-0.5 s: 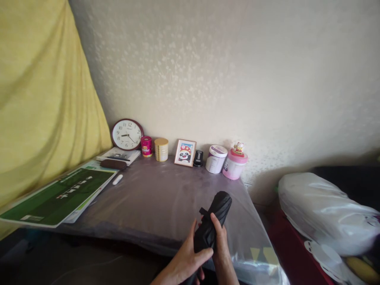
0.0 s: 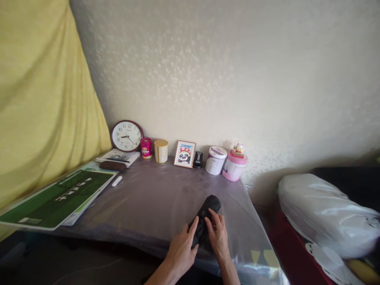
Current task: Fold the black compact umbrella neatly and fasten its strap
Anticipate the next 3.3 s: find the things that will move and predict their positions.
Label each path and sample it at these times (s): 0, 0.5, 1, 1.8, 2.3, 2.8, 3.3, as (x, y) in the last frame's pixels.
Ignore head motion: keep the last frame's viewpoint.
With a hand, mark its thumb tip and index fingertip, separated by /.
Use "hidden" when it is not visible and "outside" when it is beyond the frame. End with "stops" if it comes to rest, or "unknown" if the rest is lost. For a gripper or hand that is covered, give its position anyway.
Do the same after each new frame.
black compact umbrella: (202, 222) (202, 222) (201, 222) (200, 222) (200, 221) (201, 222) (191, 217)
left hand: (194, 244)/(197, 216) (192, 244)/(202, 222) (191, 246)/(200, 226) (184, 257)/(189, 223) (179, 254)/(192, 223) (180, 252)/(193, 224) (167, 242)/(178, 213)
right hand: (207, 218)/(210, 210) (211, 226)/(210, 225) (204, 216)/(202, 217) (208, 209)/(204, 205) (204, 216)/(198, 212) (235, 228)/(232, 224) (233, 230)/(229, 227)

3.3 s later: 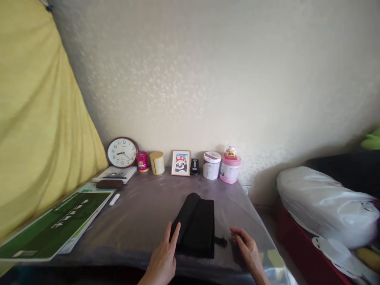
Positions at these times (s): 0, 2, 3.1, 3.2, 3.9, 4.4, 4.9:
black compact umbrella: (191, 224) (202, 212) (210, 221) (210, 220) (212, 221) (214, 220) (211, 220)
left hand: (169, 254)/(178, 222) (193, 240)/(192, 231) (197, 248)/(193, 220) (197, 248)/(193, 220) (194, 232)/(200, 209) (197, 215)/(205, 201) (190, 228)/(187, 219)
right hand: (234, 232)/(231, 230) (223, 229)/(224, 234) (211, 234)/(210, 228) (209, 237)/(208, 228) (224, 195)/(219, 190) (216, 187)/(214, 186) (218, 188)/(218, 192)

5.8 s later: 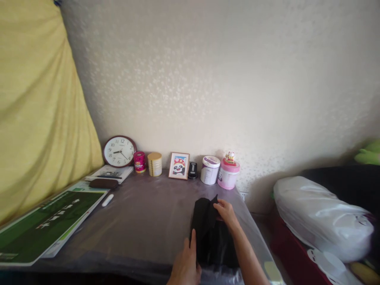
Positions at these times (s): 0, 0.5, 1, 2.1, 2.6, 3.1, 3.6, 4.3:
left hand: (192, 266)/(193, 230) (194, 282)/(198, 246) (203, 266)/(206, 243) (195, 260)/(201, 239) (197, 283)/(200, 238) (196, 283)/(200, 238) (202, 281)/(199, 242) (204, 266)/(205, 248)
right hand: (214, 204)/(213, 201) (199, 206)/(200, 203) (197, 210)/(198, 206) (201, 204)/(200, 209) (238, 222)/(236, 222) (229, 226)/(227, 229) (203, 211)/(202, 212) (195, 213)/(193, 218)

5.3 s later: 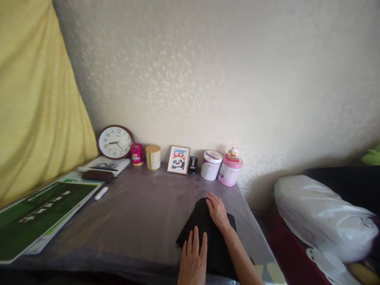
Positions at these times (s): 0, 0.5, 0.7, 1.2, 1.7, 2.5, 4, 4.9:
left hand: (197, 272)/(205, 234) (195, 284)/(203, 233) (193, 282)/(203, 233) (192, 280)/(203, 233) (193, 282)/(202, 233) (197, 274)/(196, 236) (200, 276)/(200, 233) (193, 271)/(199, 232)
right hand: (207, 201)/(203, 198) (207, 200)/(203, 199) (228, 207)/(225, 207) (234, 225)/(233, 227) (226, 214)/(222, 219) (199, 205)/(200, 201) (204, 198)/(201, 195) (232, 222)/(230, 218)

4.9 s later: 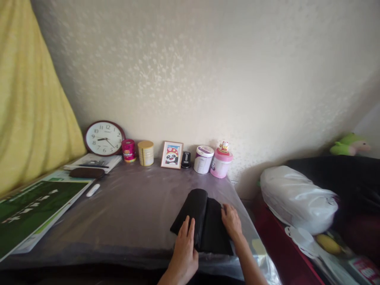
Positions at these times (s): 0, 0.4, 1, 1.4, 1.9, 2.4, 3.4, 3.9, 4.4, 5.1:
left hand: (188, 252)/(193, 219) (189, 252)/(193, 219) (189, 252)/(193, 218) (188, 251)/(192, 218) (189, 252)/(193, 219) (189, 254)/(193, 219) (188, 246)/(190, 233) (197, 252)/(196, 220) (195, 252)/(193, 220) (189, 250)/(189, 215)
right hand: (223, 209)/(221, 205) (213, 209)/(210, 204) (232, 230)/(227, 229) (226, 210)/(225, 219) (221, 204)/(220, 212) (220, 196)/(217, 204) (194, 193)/(193, 195) (191, 207)/(187, 209) (194, 193)/(189, 194) (218, 214)/(216, 209)

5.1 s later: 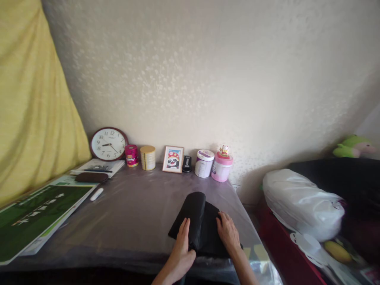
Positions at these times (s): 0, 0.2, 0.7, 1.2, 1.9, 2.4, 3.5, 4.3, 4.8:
left hand: (189, 256)/(189, 219) (189, 256)/(188, 220) (188, 259)/(190, 222) (190, 263)/(190, 223) (186, 254)/(187, 235) (190, 268)/(195, 226) (183, 264)/(189, 223) (184, 242)/(186, 214) (190, 239)/(191, 222)
right hand: (219, 219)/(217, 214) (223, 214)/(220, 214) (218, 208)/(217, 217) (203, 195)/(201, 202) (193, 199)/(193, 199) (188, 207)/(184, 212) (204, 205)/(199, 200) (229, 213)/(225, 213) unknown

